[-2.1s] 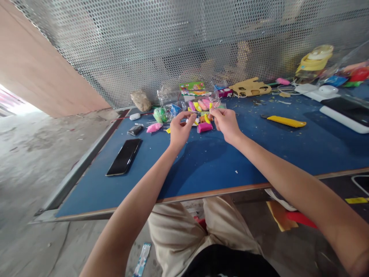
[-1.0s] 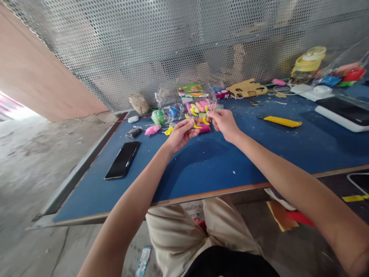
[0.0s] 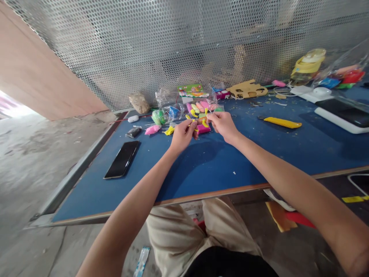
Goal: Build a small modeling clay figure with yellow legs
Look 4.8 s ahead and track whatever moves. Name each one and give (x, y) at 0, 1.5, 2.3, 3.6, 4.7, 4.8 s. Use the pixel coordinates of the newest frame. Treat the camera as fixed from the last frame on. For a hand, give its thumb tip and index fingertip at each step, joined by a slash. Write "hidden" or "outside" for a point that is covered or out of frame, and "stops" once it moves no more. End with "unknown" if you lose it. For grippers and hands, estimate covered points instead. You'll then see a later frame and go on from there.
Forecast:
wire figure with yellow clay legs: (199, 119) (200, 122) (200, 121) (184, 138) (199, 142) (200, 142)
left hand: (199, 122)/(200, 129) (197, 123)/(199, 129) (188, 121)/(188, 120) (191, 125)/(191, 123) (193, 139)/(194, 133) (193, 140)/(195, 134)
right hand: (207, 114)/(209, 123) (207, 116)/(208, 125) (209, 116)/(210, 124) (204, 125)/(208, 133) (210, 132)/(216, 136) (210, 133)/(216, 137)

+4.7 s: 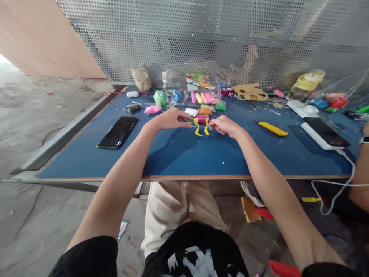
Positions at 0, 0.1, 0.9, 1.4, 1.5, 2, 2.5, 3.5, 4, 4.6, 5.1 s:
small lump of yellow clay: hidden hidden hidden (213, 117) (212, 117) (204, 111) (203, 121) (200, 111) (220, 104) (224, 108) hidden
left hand: (191, 127)/(193, 121) (191, 128)/(193, 123) (190, 117)/(191, 116) (212, 125)/(214, 112) (212, 125)/(214, 111) (207, 117)/(210, 107) (207, 123)/(211, 117) (206, 115)/(206, 120) (197, 104)/(200, 110) (197, 118)/(195, 116) (199, 128)/(198, 127)
right hand: (207, 124)/(212, 129) (208, 125)/(213, 129) (220, 103)/(218, 107) (221, 95)/(205, 104) (223, 95)/(202, 104) (229, 94)/(205, 103) (235, 92)/(207, 96) (199, 123)/(194, 105) (220, 100)/(214, 102) (215, 102)/(214, 110) (206, 119)/(209, 126)

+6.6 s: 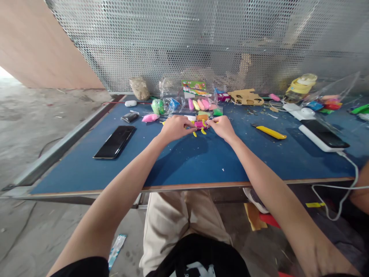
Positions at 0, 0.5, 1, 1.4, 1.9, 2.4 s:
left hand: (196, 129)/(194, 128) (197, 131)/(194, 130) (197, 133)/(193, 131) (192, 121)/(190, 123) (184, 117)/(185, 119) (137, 135)/(129, 122)
right hand: (208, 122)/(209, 128) (208, 122)/(209, 128) (206, 125)/(211, 133) (222, 108)/(220, 118) (225, 108)/(221, 116) (209, 115)/(210, 119)

